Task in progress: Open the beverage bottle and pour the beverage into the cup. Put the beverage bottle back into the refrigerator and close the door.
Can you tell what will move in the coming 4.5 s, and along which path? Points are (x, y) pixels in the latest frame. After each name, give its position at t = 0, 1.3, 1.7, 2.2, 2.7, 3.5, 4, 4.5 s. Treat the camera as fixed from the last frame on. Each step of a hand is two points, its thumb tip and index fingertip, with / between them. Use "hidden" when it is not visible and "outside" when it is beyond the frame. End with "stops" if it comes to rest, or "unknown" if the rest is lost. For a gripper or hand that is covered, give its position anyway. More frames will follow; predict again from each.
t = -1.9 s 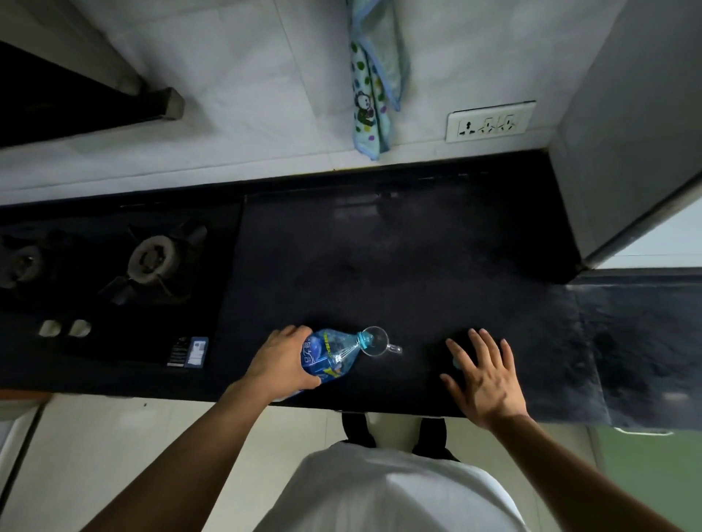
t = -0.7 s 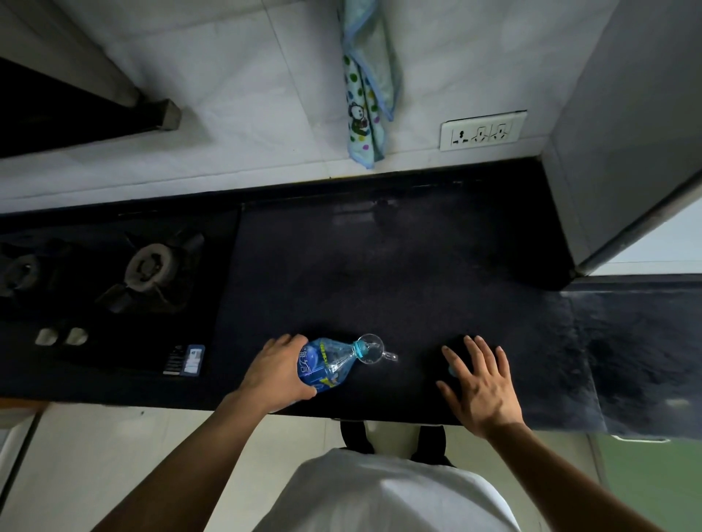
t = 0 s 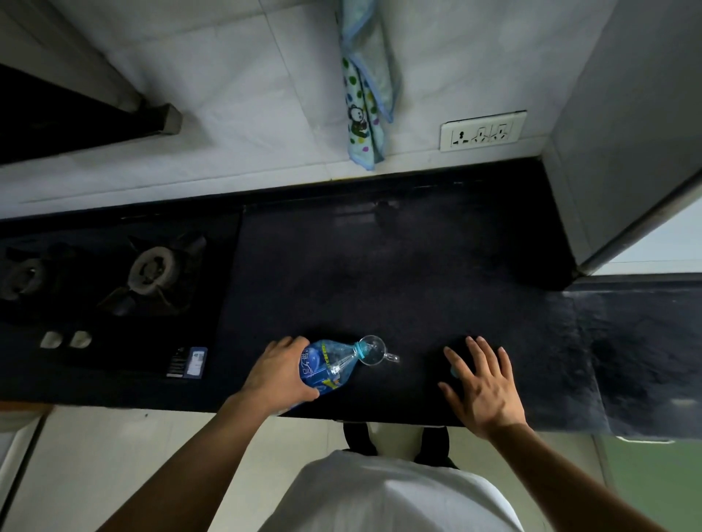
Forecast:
blue beverage bottle: (321, 366) (315, 322) (308, 303) (306, 284) (316, 281) (335, 263) (322, 283) (289, 262)
light blue bottle cap: (454, 371) (353, 282) (339, 261) (335, 214) hidden hidden hidden (283, 167)
left hand: (320, 391)/(309, 346) (325, 354)/(305, 302) (320, 336)/(296, 281) (322, 311)/(301, 257) (322, 313)/(313, 254) (338, 304)/(324, 242) (324, 314)/(323, 247) (297, 288)/(277, 228)
right hand: (444, 379)/(453, 354) (359, 289)/(345, 272) (320, 227)/(377, 259) (328, 223)/(333, 224) (351, 189)/(386, 217) (367, 199)/(402, 234) (342, 205)/(389, 233) (361, 232)/(331, 262)

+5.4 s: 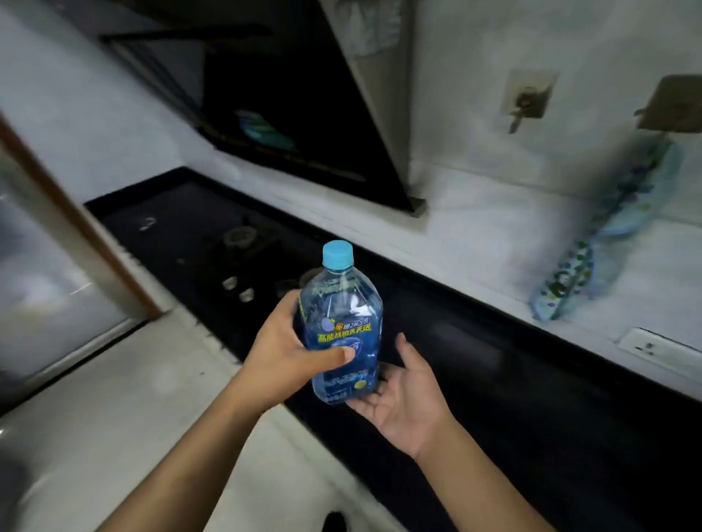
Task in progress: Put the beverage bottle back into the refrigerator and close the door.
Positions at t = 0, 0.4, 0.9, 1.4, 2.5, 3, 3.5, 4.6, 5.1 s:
blue beverage bottle: (342, 332) (119, 454) outside outside hidden hidden hidden hidden hidden
light blue bottle cap: (338, 255) (58, 371) outside hidden hidden hidden hidden hidden hidden
left hand: (353, 356)/(329, 302) (147, 475)/(101, 418) outside outside unknown
right hand: (393, 332)/(356, 359) (207, 404)/(171, 457) outside outside outside unknown

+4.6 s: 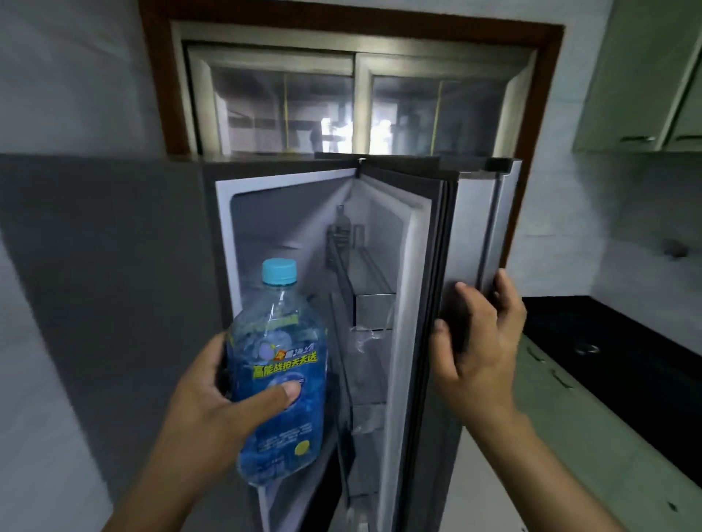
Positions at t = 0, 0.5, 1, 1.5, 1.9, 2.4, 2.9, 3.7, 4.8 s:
blue beverage bottle: (279, 382) (359, 365) (394, 326) (335, 281) (294, 260) (282, 269) (285, 264) (296, 263) (296, 263)
light blue bottle cap: (280, 271) (362, 271) (385, 255) (328, 227) (287, 220) (275, 236) (275, 233) (299, 229) (299, 229)
dark gray upper refrigerator door: (444, 346) (468, 326) (489, 297) (463, 273) (458, 267) (445, 260) (449, 261) (471, 278) (444, 299)
left hand: (301, 407)/(277, 347) (389, 374)/(356, 331) (418, 328)/(388, 302) (350, 276)/(326, 263) (307, 255)/(286, 248) (295, 267)/(273, 258) (294, 252)/(274, 257) (463, 249)/(446, 243) (545, 243)/(505, 183)
right hand: (445, 320)/(460, 285) (451, 297)/(457, 289) (446, 258)/(453, 251) (394, 241)/(390, 228) (400, 242)/(411, 240) (402, 242)/(413, 240) (402, 240)/(412, 239) (494, 237)/(498, 234) (548, 309)/(563, 254)

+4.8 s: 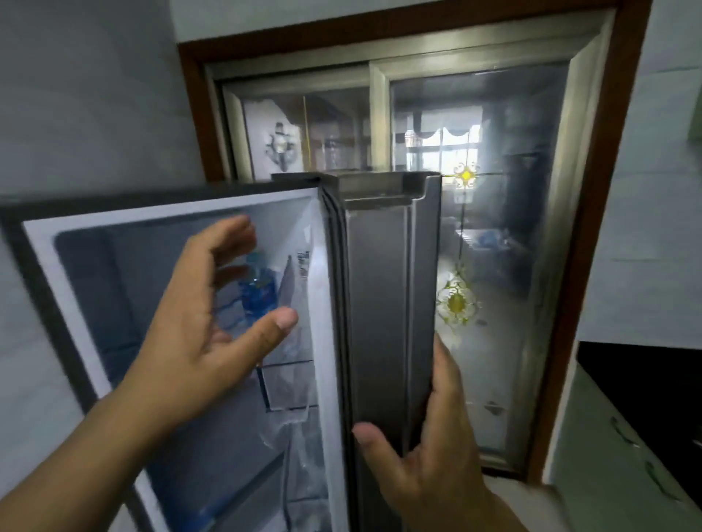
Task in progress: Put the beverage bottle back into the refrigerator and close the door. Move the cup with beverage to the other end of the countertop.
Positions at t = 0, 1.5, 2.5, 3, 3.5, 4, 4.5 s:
dark gray upper refrigerator door: (373, 351) (109, 349) hidden hidden hidden hidden hidden
left hand: (292, 316)/(252, 217) (152, 440)/(172, 385) unknown
right hand: (360, 416)/(430, 322) (202, 466)/(228, 434) unknown

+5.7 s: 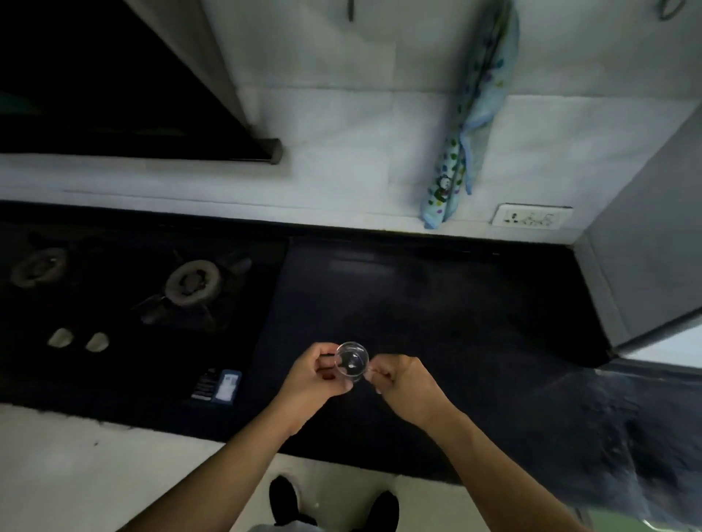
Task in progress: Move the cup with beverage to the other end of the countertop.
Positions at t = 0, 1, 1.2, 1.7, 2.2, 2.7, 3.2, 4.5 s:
small glass cup with handle: (351, 360) outside outside outside outside outside outside outside
left hand: (349, 389)/(342, 355) outside outside outside outside outside outside outside
right hand: (369, 373)/(373, 388) outside outside outside outside outside outside outside

